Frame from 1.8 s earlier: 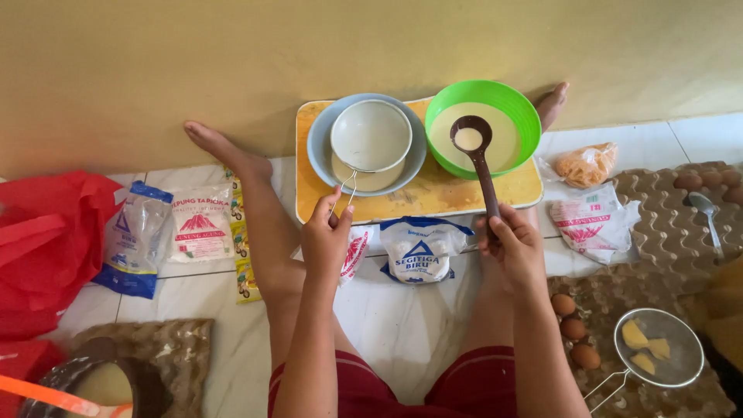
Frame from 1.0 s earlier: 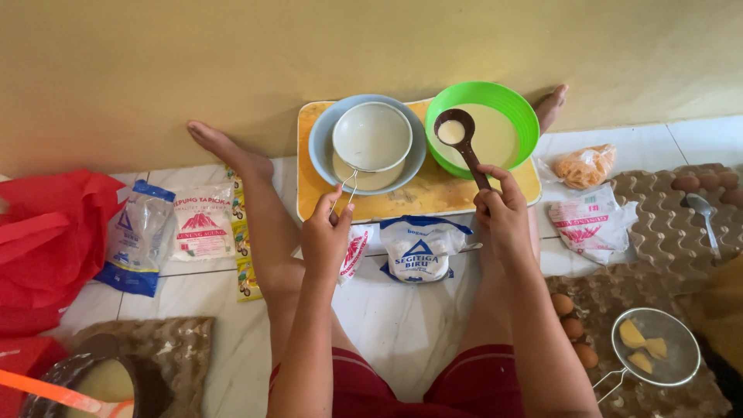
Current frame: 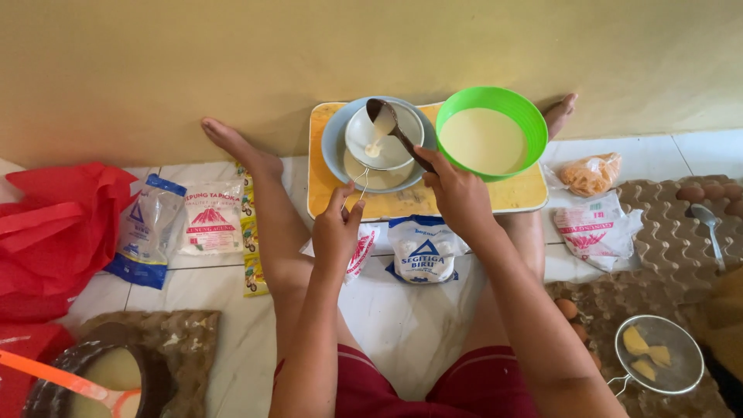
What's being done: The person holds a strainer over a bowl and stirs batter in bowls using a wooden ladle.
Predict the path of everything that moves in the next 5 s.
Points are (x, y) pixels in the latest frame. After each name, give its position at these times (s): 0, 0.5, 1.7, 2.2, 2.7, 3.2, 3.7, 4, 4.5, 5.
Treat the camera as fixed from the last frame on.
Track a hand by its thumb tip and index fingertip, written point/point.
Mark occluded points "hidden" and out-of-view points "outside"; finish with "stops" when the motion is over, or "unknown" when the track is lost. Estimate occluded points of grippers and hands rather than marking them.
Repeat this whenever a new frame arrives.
dark brown ladle: (399, 135) (407, 144) (422, 154) (509, 141) (504, 150) (472, 155) (471, 150) (446, 146) (413, 158) (409, 156)
right hand: (425, 174)/(417, 151) (428, 180)/(420, 158) (444, 189)/(438, 165) (521, 171)/(523, 156) (515, 174)/(518, 164) (490, 178)/(489, 167) (502, 176)/(496, 163) (478, 174)/(474, 157) (434, 196)/(428, 170) (436, 197)/(423, 174)

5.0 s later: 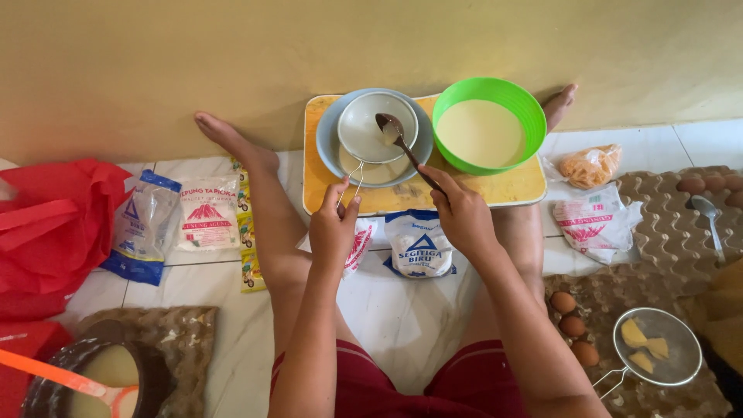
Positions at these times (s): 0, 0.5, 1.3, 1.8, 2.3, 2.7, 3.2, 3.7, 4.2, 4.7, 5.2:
right hand: (435, 192)/(421, 168) (437, 195)/(422, 170) (442, 199)/(430, 170) (442, 203)/(433, 172) (444, 203)/(434, 172) (443, 205)/(433, 173) (443, 204)/(432, 172) (440, 206)/(432, 175) stops

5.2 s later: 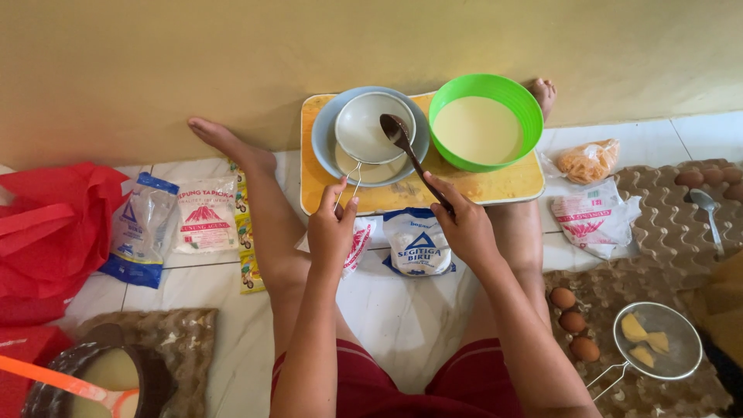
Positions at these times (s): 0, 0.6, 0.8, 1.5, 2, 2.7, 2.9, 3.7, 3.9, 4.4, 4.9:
dark brown ladle: (411, 156) (411, 156) (412, 154) (428, 170) (432, 179) (470, 170) (475, 169) (493, 157) (494, 158) (496, 167) (499, 166)
small white mesh strainer with wire handle: (374, 131) (374, 131) (373, 131) (372, 131) (369, 132) (373, 119) (387, 120) (393, 124) stops
left hand: (353, 199)/(349, 187) (354, 200)/(349, 187) (354, 200)/(349, 189) (351, 203)/(347, 191) (350, 209)/(343, 191) (348, 194)/(329, 181) (337, 185)/(318, 175) (358, 205)/(364, 199) (367, 203)/(364, 201) (353, 190)/(360, 209) (328, 191)/(330, 205)
right hand: (437, 209)/(428, 177) (436, 209)/(428, 177) (437, 208)/(428, 175) (445, 219)/(444, 201) (457, 226)/(448, 214) (486, 223)/(481, 207) (489, 222)/(486, 206) (503, 210)/(505, 194) (505, 211)/(511, 190) (515, 209)/(519, 186) (516, 211)/(521, 185)

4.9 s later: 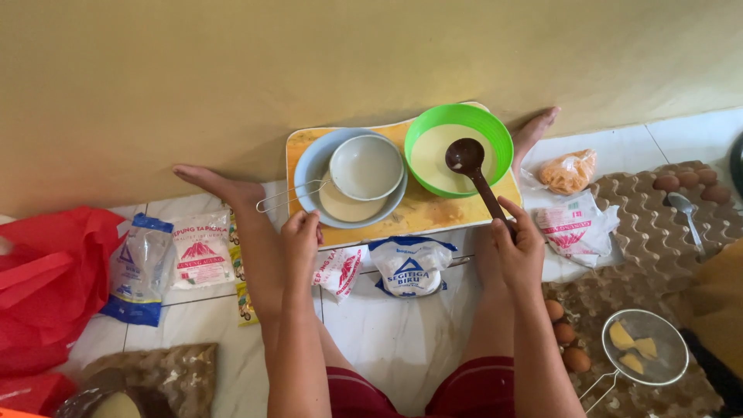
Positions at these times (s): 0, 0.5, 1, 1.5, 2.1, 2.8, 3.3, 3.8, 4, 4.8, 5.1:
dark brown ladle: (479, 181) (480, 181) (477, 179) (458, 175) (450, 175) (448, 177) (462, 169) (452, 173) (445, 178) (387, 168) (386, 173)
left hand: (315, 214)/(319, 228) (323, 229)/(301, 217) (340, 205)/(311, 177) stops
right hand: (499, 223)/(502, 198) (498, 222)/(501, 199) (494, 225)/(499, 199) (480, 203)/(478, 187) (471, 199)/(466, 184) (471, 204)/(468, 188) (475, 215)/(478, 191) (470, 220)/(471, 201) (469, 215)/(467, 197) (424, 211)/(415, 185) (421, 213)/(410, 191)

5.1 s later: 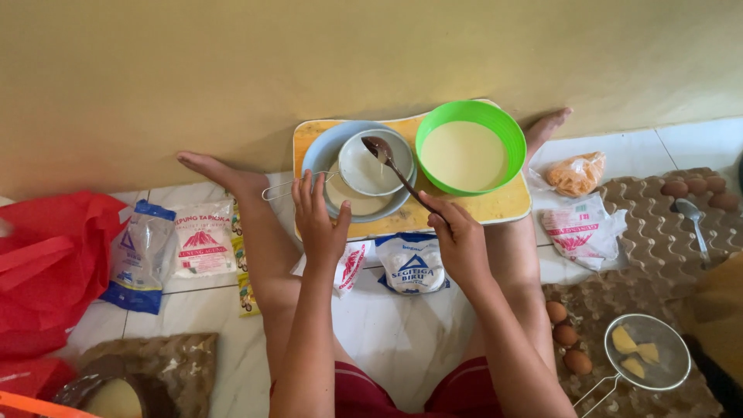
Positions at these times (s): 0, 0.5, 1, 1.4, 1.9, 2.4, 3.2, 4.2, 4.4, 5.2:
dark brown ladle: (397, 173) (399, 176) (432, 177) (501, 167) (500, 158) (459, 169) (486, 155) (474, 167) (472, 172) (476, 159)
right hand: (431, 214)/(420, 192) (435, 218)/(421, 193) (465, 217)/(461, 191) (521, 206)/(524, 182) (513, 192)/(513, 169) (484, 202)/(479, 182) (502, 187)/(500, 166) (512, 205)/(506, 183) (509, 203)/(503, 183) (504, 184)/(500, 166)

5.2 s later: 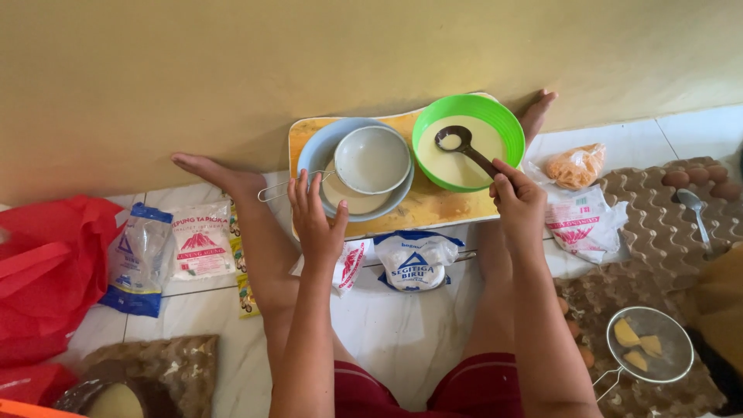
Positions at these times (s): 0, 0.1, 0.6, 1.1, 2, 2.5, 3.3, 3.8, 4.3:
dark brown ladle: (472, 154) (469, 157) (462, 169) (467, 165) (462, 173) (436, 184) (397, 178) (401, 174) (402, 174)
right hand: (501, 179)/(496, 161) (497, 182)/(492, 164) (497, 191)/(487, 174) (499, 189)/(489, 172) (505, 202)/(495, 182) (487, 210)/(476, 190) (429, 215)/(422, 189) (429, 210)/(419, 191) (428, 206)/(419, 188)

